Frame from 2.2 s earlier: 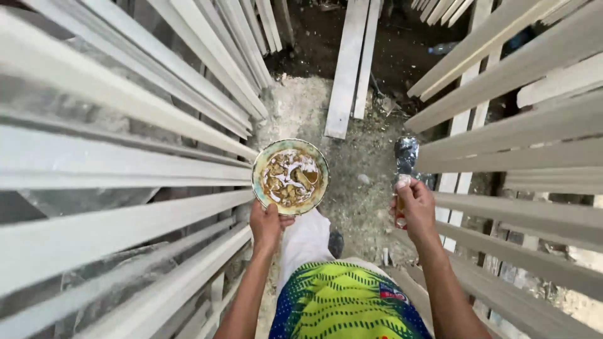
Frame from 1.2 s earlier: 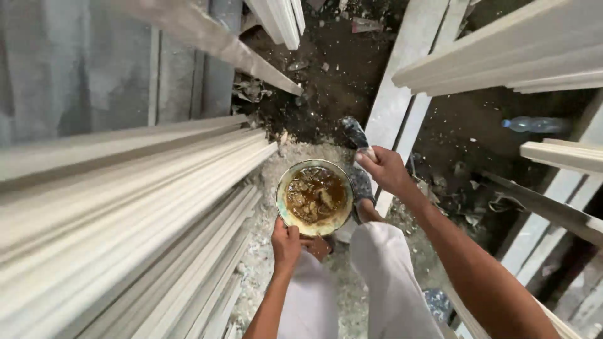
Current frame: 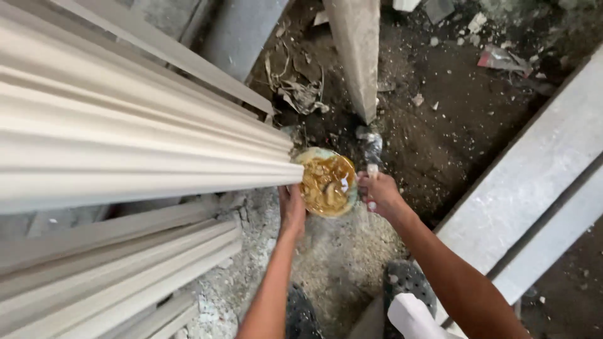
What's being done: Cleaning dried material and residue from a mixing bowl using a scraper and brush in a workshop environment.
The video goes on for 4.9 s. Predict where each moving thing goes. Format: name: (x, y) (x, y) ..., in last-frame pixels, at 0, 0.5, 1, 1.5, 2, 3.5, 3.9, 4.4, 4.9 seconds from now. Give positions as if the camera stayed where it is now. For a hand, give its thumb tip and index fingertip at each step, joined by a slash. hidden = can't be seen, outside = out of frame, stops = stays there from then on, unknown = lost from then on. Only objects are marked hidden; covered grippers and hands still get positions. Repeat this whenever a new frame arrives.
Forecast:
round stained mixing bowl: (326, 183) (317, 166) (307, 161) (308, 166) (301, 165) (300, 162) (306, 165) (306, 168) (306, 163)
metal scraper with red-tipped handle: (372, 164) (341, 189) (316, 191) (322, 189) (325, 179) (328, 162) (323, 164) (324, 169) (322, 177)
left hand: (293, 175)/(283, 171) (290, 165)/(287, 164) (281, 157)/(276, 156) (280, 159)/(274, 160) (283, 167)/(278, 165) (281, 157)/(279, 157) (283, 149)/(279, 148) (282, 155)/(282, 158) (292, 156)/(283, 145)
right hand: (358, 179)/(358, 177) (354, 195)/(343, 188) (338, 205)/(317, 188) (332, 196)/(320, 189) (329, 188)/(323, 184) (345, 169)/(332, 161) (324, 178)/(318, 159) (337, 182)/(325, 173) (343, 184)/(326, 173)

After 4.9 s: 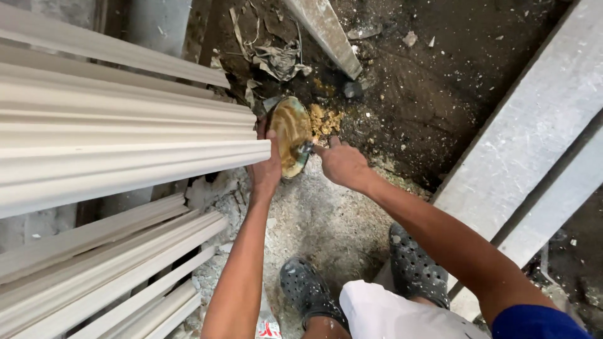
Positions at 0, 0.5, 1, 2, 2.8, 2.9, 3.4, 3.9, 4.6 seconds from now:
round stained mixing bowl: (290, 137) (291, 122) (292, 118) (290, 124) (282, 131) (285, 132) (291, 138) (288, 149) (287, 150)
metal scraper with red-tipped handle: (311, 148) (308, 137) (307, 125) (305, 146) (342, 146) (344, 147) (346, 141) (350, 131) (355, 124)
left hand: (271, 131)/(263, 122) (280, 131)/(269, 112) (287, 133)/(274, 115) (278, 135)/(267, 117) (267, 148)/(262, 140) (273, 146)/(264, 133) (275, 150)/(266, 133) (246, 157)/(253, 152) (244, 156)/(250, 151)
right hand: (334, 152)/(315, 143) (324, 148)/(317, 138) (322, 141)/(314, 125) (325, 152)/(312, 146) (352, 152)/(349, 147) (353, 156)/(352, 147) (360, 148)/(353, 142) (357, 127)/(359, 125) (367, 140)/(358, 127)

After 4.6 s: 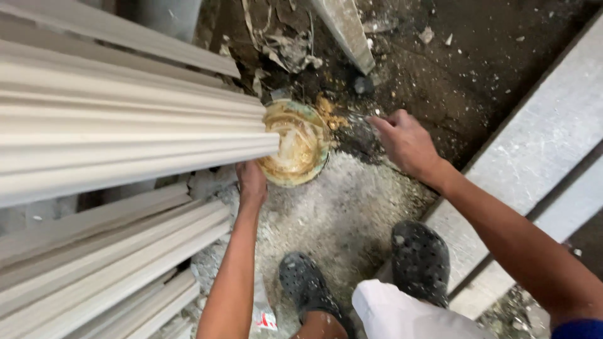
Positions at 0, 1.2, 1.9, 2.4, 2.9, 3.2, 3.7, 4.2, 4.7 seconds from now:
round stained mixing bowl: (294, 143) (308, 141) (308, 142) (314, 138) (305, 121) (300, 127) (303, 113) (310, 108) (290, 122)
metal scraper with red-tipped handle: (366, 120) (333, 152) (324, 144) (327, 156) (321, 142) (331, 127) (324, 159) (333, 154) (343, 148)
left hand: (250, 147)/(256, 142) (282, 138)/(279, 125) (282, 138)/(280, 126) (296, 139)/(290, 121) (296, 135)/(287, 114) (290, 134)/(281, 117) (293, 125)/(283, 104) (310, 141)/(301, 118) (283, 142)/(275, 126)
right hand: (376, 137)/(368, 123) (357, 159)/(341, 150) (339, 157)/(323, 147) (341, 168)/(327, 157) (338, 150)/(331, 144) (345, 139)/(334, 133) (340, 164)/(330, 154) (324, 143)/(319, 130) (344, 165)/(340, 153)

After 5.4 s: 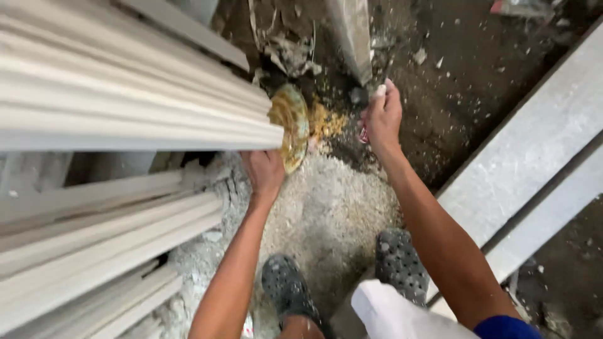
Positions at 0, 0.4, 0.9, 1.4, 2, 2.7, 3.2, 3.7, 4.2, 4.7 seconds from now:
round stained mixing bowl: (288, 128) (292, 124) (299, 133) (340, 144) (329, 134) (328, 138) (324, 138) (326, 135) (320, 129) (314, 131)
metal scraper with red-tipped handle: (381, 89) (397, 89) (397, 110) (336, 145) (325, 157) (331, 155) (339, 128) (339, 130) (329, 152) (325, 162)
left hand: (271, 139)/(270, 129) (273, 132)/(274, 127) (265, 138)/(267, 131) (294, 143)/(303, 133) (285, 136)/(294, 122) (291, 138)/(295, 119) (290, 138)/(292, 117) (300, 137)/(298, 115) (297, 138)/(297, 115) (288, 132)/(284, 112)
right hand: (376, 92)/(374, 83) (398, 101)/(399, 80) (400, 117)/(394, 111) (339, 163)/(334, 147) (332, 172)/(328, 156) (339, 166)/(339, 165) (349, 147)/(341, 122) (347, 150)/(346, 123) (346, 163)/(334, 146) (343, 175)/(335, 164)

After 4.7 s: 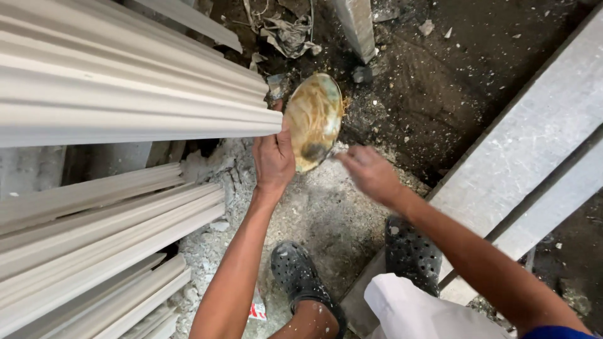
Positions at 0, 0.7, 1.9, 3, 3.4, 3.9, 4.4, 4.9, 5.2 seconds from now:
round stained mixing bowl: (312, 122) (316, 139) (315, 146) (308, 162) (312, 154) (322, 146) (318, 138) stops
metal scraper with red-tipped handle: (327, 153) (346, 134) (354, 118) (367, 83) (352, 52) (326, 152) (334, 161) (336, 152) (361, 116)
left hand: (285, 125)/(280, 104) (292, 128)/(290, 111) (285, 125)/(285, 120) (270, 134)/(273, 137) (270, 135)/(284, 143) (272, 139)/(285, 132) (279, 136)/(288, 132) (284, 135)/(287, 122) (290, 136)/(289, 116)
right hand: (345, 165)/(337, 155) (362, 148)/(354, 141) (379, 127)/(360, 121) (376, 101)/(376, 86) (359, 69)/(351, 74) (339, 172)/(330, 149) (349, 177)/(335, 164) (357, 167)/(345, 150) (368, 131)/(363, 113)

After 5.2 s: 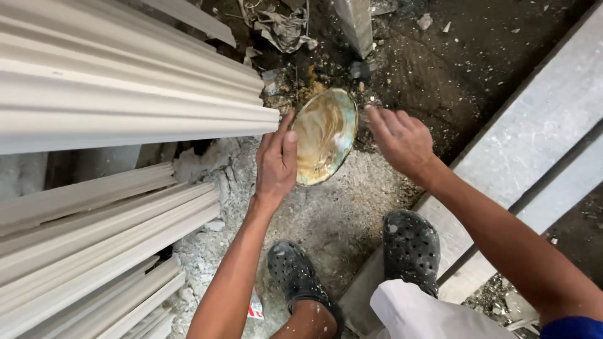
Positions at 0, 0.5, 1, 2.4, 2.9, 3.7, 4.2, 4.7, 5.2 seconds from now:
round stained mixing bowl: (322, 137) (323, 136) (324, 127) (301, 129) (307, 128) (309, 127) (330, 139) (336, 114) (336, 114)
metal scraper with red-tipped handle: (365, 113) (362, 114) (353, 111) (386, 45) (398, 60) (404, 115) (388, 163) (395, 143) (428, 122)
left hand: (292, 133)/(290, 112) (298, 135)/(297, 112) (298, 129)/(296, 107) (281, 130)/(274, 113) (285, 130)/(277, 111) (271, 130)/(278, 129) (312, 158)/(324, 149) (334, 164)/(339, 158) (358, 152)/(351, 136)
right hand: (372, 129)/(367, 110) (370, 127)/(370, 111) (373, 124)/(371, 111) (382, 60)/(384, 44) (413, 61)/(408, 41) (404, 139)/(408, 123) (389, 173)/(386, 161) (392, 153)/(395, 136) (408, 131)/(413, 138)

